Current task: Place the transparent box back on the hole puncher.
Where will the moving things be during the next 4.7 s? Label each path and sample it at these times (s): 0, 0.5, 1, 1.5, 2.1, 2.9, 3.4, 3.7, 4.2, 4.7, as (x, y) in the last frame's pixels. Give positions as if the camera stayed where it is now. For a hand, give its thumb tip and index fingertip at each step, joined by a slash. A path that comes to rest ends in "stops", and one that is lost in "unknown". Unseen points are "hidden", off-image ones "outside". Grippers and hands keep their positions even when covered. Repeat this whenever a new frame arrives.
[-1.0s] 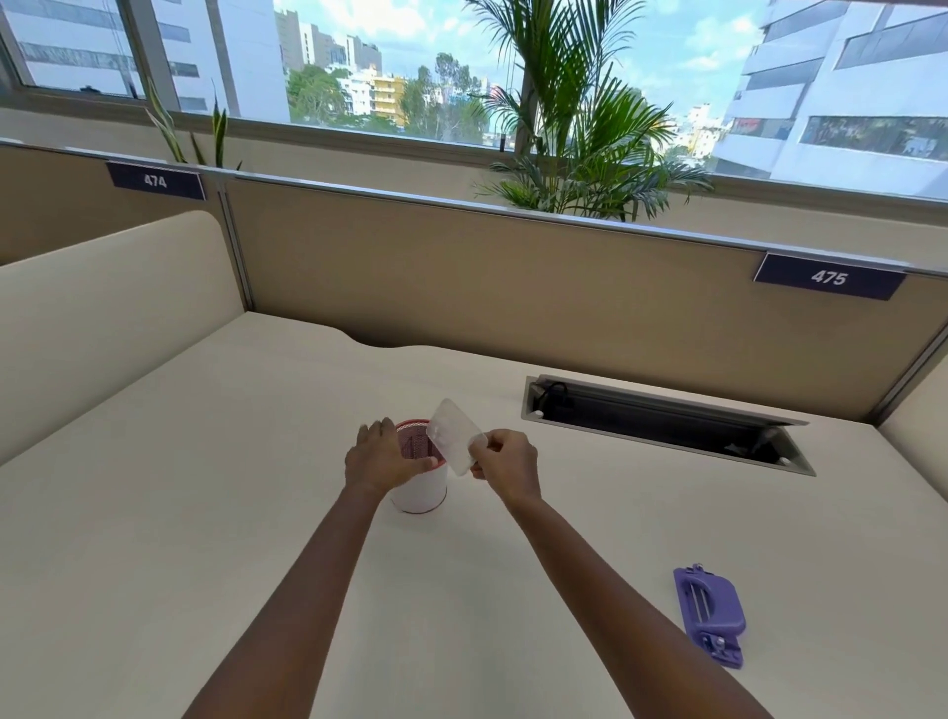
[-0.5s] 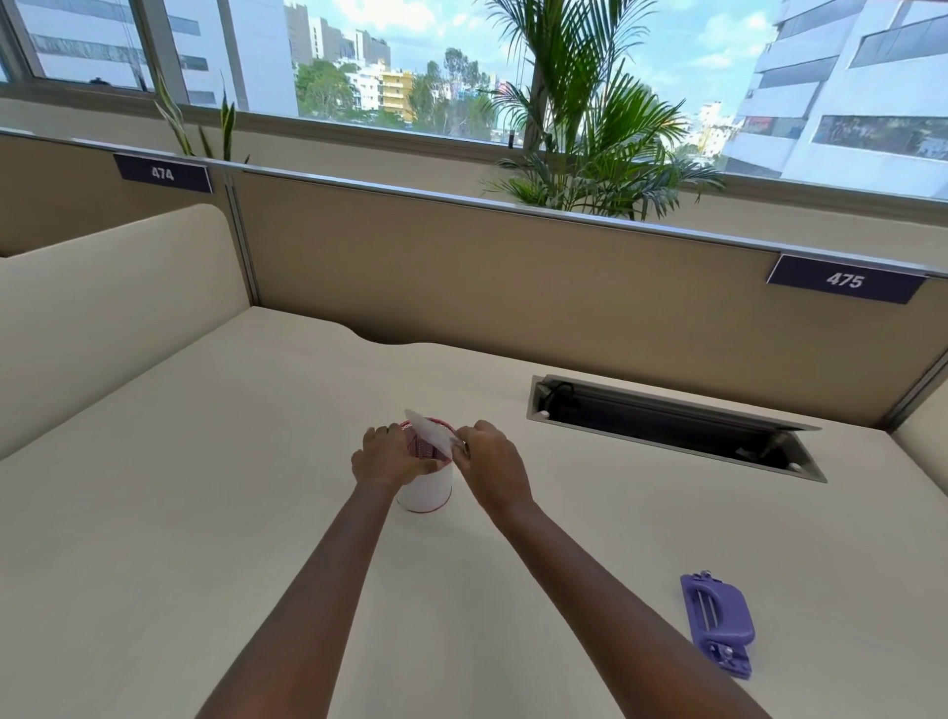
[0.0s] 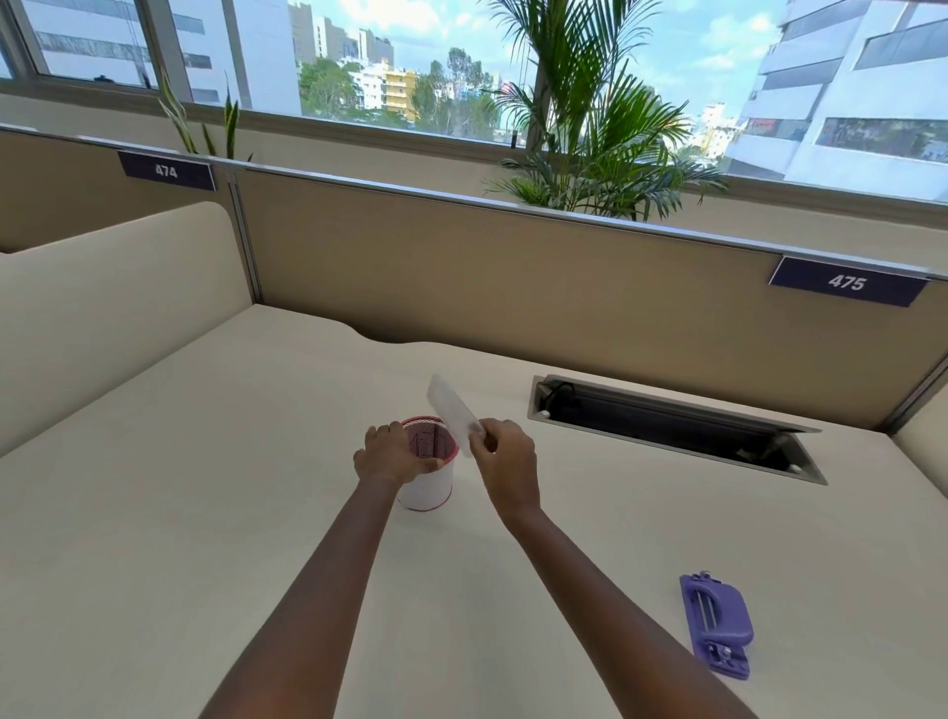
transparent plastic box: (453, 412) (450, 439) (469, 443) (446, 443) (476, 446) (539, 530) (556, 594) (560, 601) (564, 618) hidden
purple hole puncher: (717, 623) (717, 623) (717, 623) (717, 623) (717, 623) (717, 623) (713, 619) (717, 624) (603, 608) (599, 623)
left hand: (441, 457)/(396, 430) (442, 456)/(397, 429) (441, 457)/(394, 429) (442, 458)/(395, 428) (441, 458)/(393, 429) (510, 493)/(505, 486) (524, 550)/(581, 570) (537, 558)/(584, 571) (564, 575)/(600, 583) (571, 578)/(608, 595)
right hand: (479, 429)/(474, 437) (479, 454)/(479, 469) (479, 473)/(473, 472) (480, 453)/(469, 446) (485, 477)/(477, 467) (542, 562)/(531, 552) (713, 594)/(705, 585) (719, 606)/(718, 604) (606, 587)/(602, 573) (601, 600)/(598, 585)

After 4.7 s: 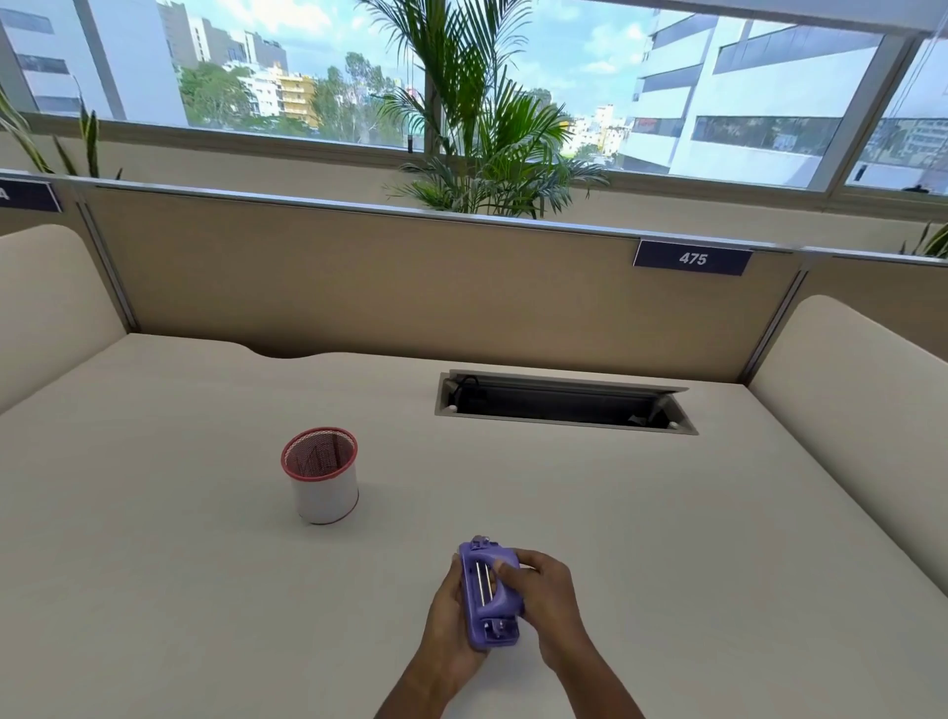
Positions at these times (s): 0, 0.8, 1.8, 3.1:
purple hole puncher: (490, 593) (490, 607) (478, 579) (565, 562)
left hand: (470, 558)/(502, 565) (459, 551)/(493, 565) (445, 533)/(471, 540) (500, 609)/(517, 604)
right hand: (496, 572)/(494, 559) (517, 549)/(507, 555) (497, 604)/(486, 606) (579, 603)/(576, 591)

